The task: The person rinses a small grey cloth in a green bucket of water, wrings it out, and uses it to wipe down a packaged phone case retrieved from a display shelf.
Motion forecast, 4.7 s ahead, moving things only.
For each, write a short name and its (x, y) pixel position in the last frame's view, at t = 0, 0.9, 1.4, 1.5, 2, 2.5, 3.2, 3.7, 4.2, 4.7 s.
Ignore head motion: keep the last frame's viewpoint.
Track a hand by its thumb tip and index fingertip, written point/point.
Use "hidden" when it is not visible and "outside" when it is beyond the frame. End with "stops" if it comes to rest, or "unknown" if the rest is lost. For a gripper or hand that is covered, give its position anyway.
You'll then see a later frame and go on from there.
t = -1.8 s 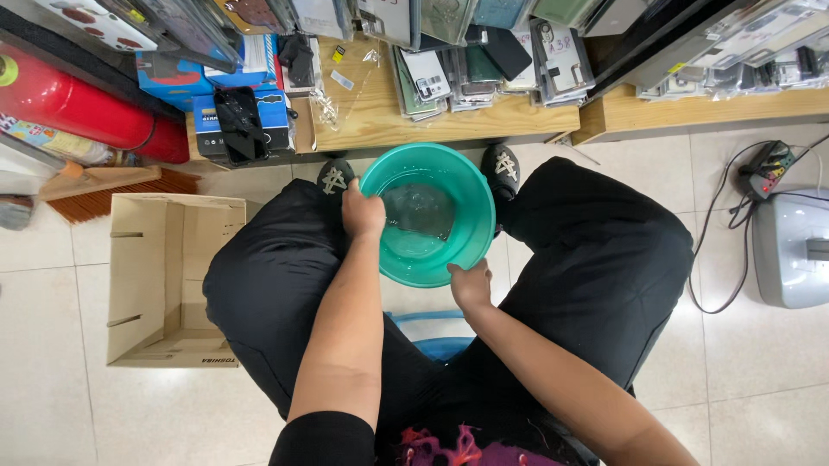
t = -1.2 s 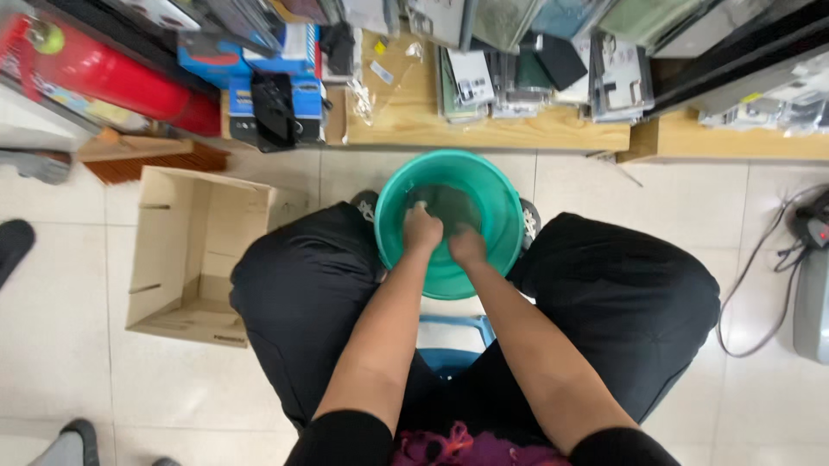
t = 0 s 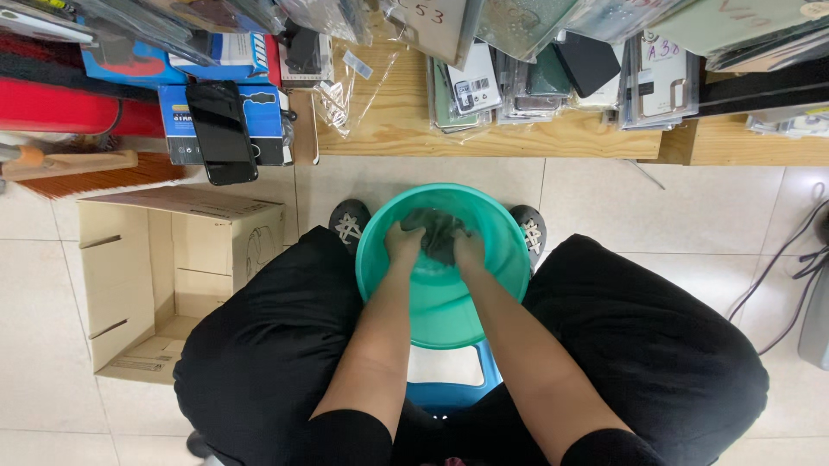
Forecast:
small grey cloth: (435, 234) (442, 244) (434, 241) (433, 238) (442, 247) (447, 248) (425, 244) (437, 237) (441, 244) (447, 250)
left hand: (422, 231)/(409, 225) (444, 221)/(448, 227) (411, 244)/(395, 218) (422, 238)/(403, 225) (438, 212)/(441, 221) (444, 225)/(448, 231) (416, 206)/(408, 210) (418, 243)/(412, 230) (437, 225)/(436, 229) (441, 228)/(434, 227)
right hand: (452, 234)/(460, 232) (456, 212)/(453, 225) (455, 249)/(454, 232) (452, 242)/(453, 236) (439, 222)/(439, 225) (446, 212)/(445, 218) (433, 223)/(430, 237) (445, 253)/(450, 242) (449, 222)/(445, 221) (457, 212)/(455, 218)

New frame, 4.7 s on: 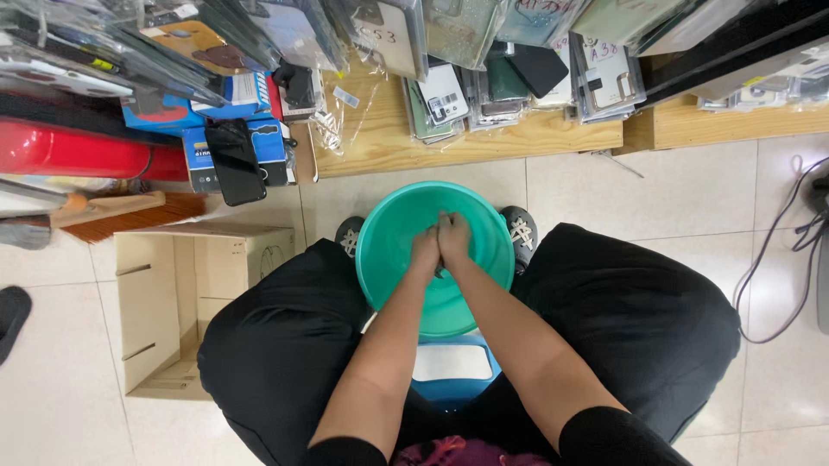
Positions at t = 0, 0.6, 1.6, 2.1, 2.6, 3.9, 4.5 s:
small grey cloth: (439, 252) (427, 250) (432, 262) (432, 256) (433, 240) (427, 239) (425, 244)
left hand: (432, 234)/(426, 235) (415, 248)/(406, 243) (428, 236)/(434, 241) (424, 236)/(432, 240) (414, 249)/(401, 237) (420, 243)/(426, 242) (404, 253)/(404, 255)
right hand: (442, 214)/(442, 221) (440, 234)/(437, 231) (426, 233)/(433, 242) (432, 234)/(438, 238) (449, 234)/(452, 226) (424, 252)/(411, 241) (443, 245)/(442, 238)

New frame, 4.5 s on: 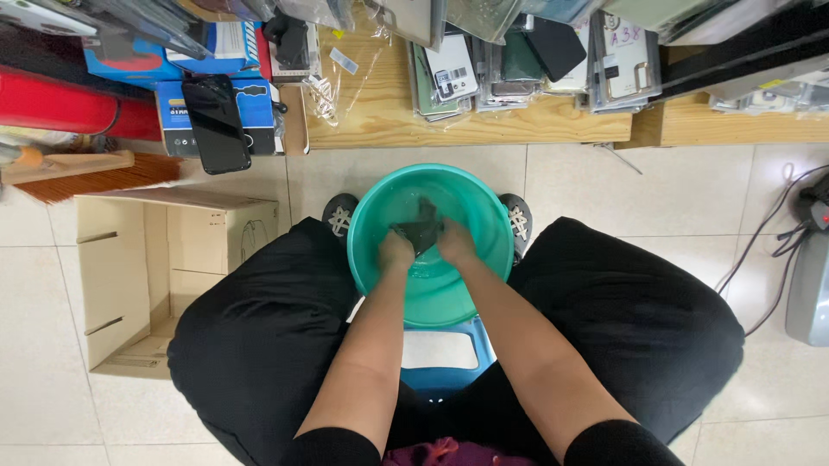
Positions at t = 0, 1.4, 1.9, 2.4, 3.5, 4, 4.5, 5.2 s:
small grey cloth: (421, 229) (431, 230) (421, 232) (430, 230) (426, 239) (423, 224) (440, 225) (432, 232)
left hand: (399, 237)/(398, 239) (426, 215)/(435, 225) (401, 241)/(392, 229) (415, 222)/(421, 231) (412, 205)/(411, 211) (399, 233)/(395, 231) (401, 244)/(394, 228) (419, 226)/(417, 227)
right hand: (440, 232)/(438, 224) (417, 230)/(414, 242) (438, 235)/(442, 218) (436, 208)/(433, 215) (432, 220)/(428, 232) (420, 250)/(417, 238) (426, 244)/(432, 249) (435, 213)/(438, 222)

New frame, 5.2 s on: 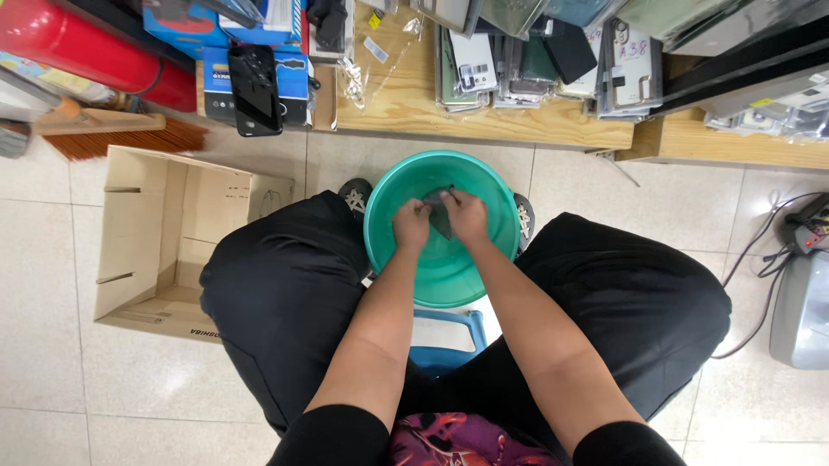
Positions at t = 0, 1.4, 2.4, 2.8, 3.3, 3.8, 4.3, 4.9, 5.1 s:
small grey cloth: (439, 212) (437, 191) (460, 207) (445, 223) (447, 230) (464, 256) (441, 237) stops
left hand: (427, 207)/(426, 208) (421, 204)/(423, 215) (437, 218)/(434, 204) (433, 211)/(448, 200) (437, 219)/(449, 202) (427, 255)/(474, 218) (426, 232)/(430, 228) (438, 255)/(438, 251) (438, 252)/(432, 245)
right hand: (444, 193)/(446, 203) (434, 212)/(431, 215) (488, 192)/(483, 192) (463, 227)/(469, 198) (426, 270)/(430, 221) (447, 258)/(447, 245) (432, 253)/(444, 245) (443, 236)/(447, 236) (444, 248)/(448, 246)

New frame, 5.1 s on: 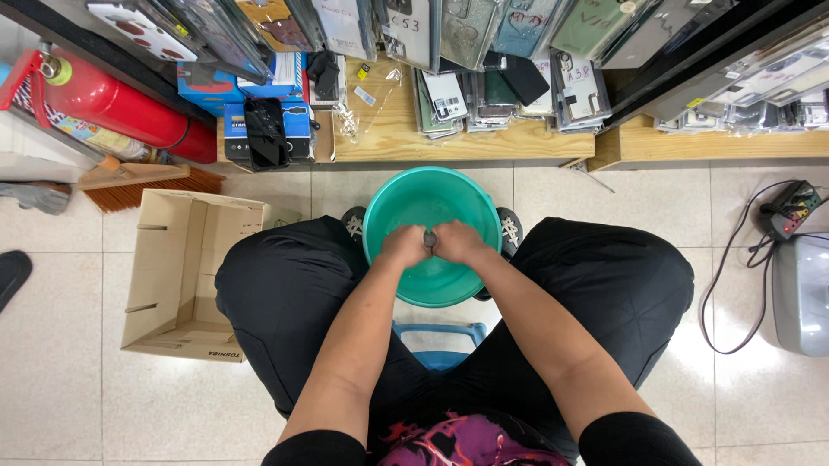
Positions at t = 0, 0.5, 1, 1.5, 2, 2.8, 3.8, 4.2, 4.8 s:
small grey cloth: (429, 239) (451, 255) (431, 241) (430, 234) (456, 245) (431, 232) (432, 218) (434, 215) (433, 227)
left hand: (428, 249)/(423, 245) (436, 237)/(440, 228) (423, 247)/(427, 256) (432, 253)/(431, 249) (431, 236)/(449, 219) (422, 242)/(427, 250) (437, 214)/(433, 230) (433, 199)/(430, 226) (418, 209)/(418, 216)
right hand: (435, 248)/(438, 247) (431, 269)/(442, 261) (434, 243)/(438, 245) (437, 230)/(440, 232) (438, 252)/(447, 244) (436, 231)/(439, 230) (434, 219)/(443, 218) (434, 207)/(432, 221) (438, 225)/(437, 222)

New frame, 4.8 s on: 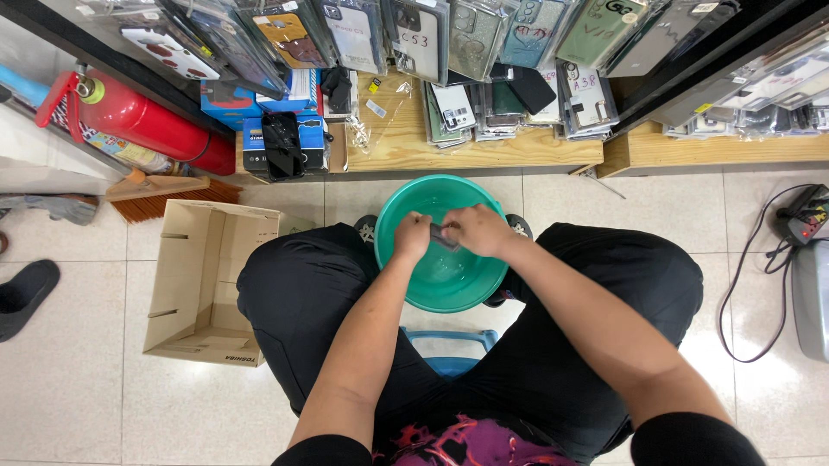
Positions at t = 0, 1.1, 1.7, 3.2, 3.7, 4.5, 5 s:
small grey cloth: (442, 234) (457, 205) (461, 219) (477, 239) (455, 193) (487, 216) (491, 190)
left hand: (427, 217)/(427, 223) (457, 213)/(454, 194) (462, 236)/(458, 196) (440, 192)/(452, 186) (410, 180)/(429, 144) (488, 228)/(491, 188) (447, 195)/(439, 175)
right hand: (446, 232)/(445, 229) (458, 206)/(451, 180) (461, 204)/(456, 194) (456, 175)/(459, 172) (438, 225)/(441, 159) (434, 227)/(434, 221) (441, 218)/(426, 204)

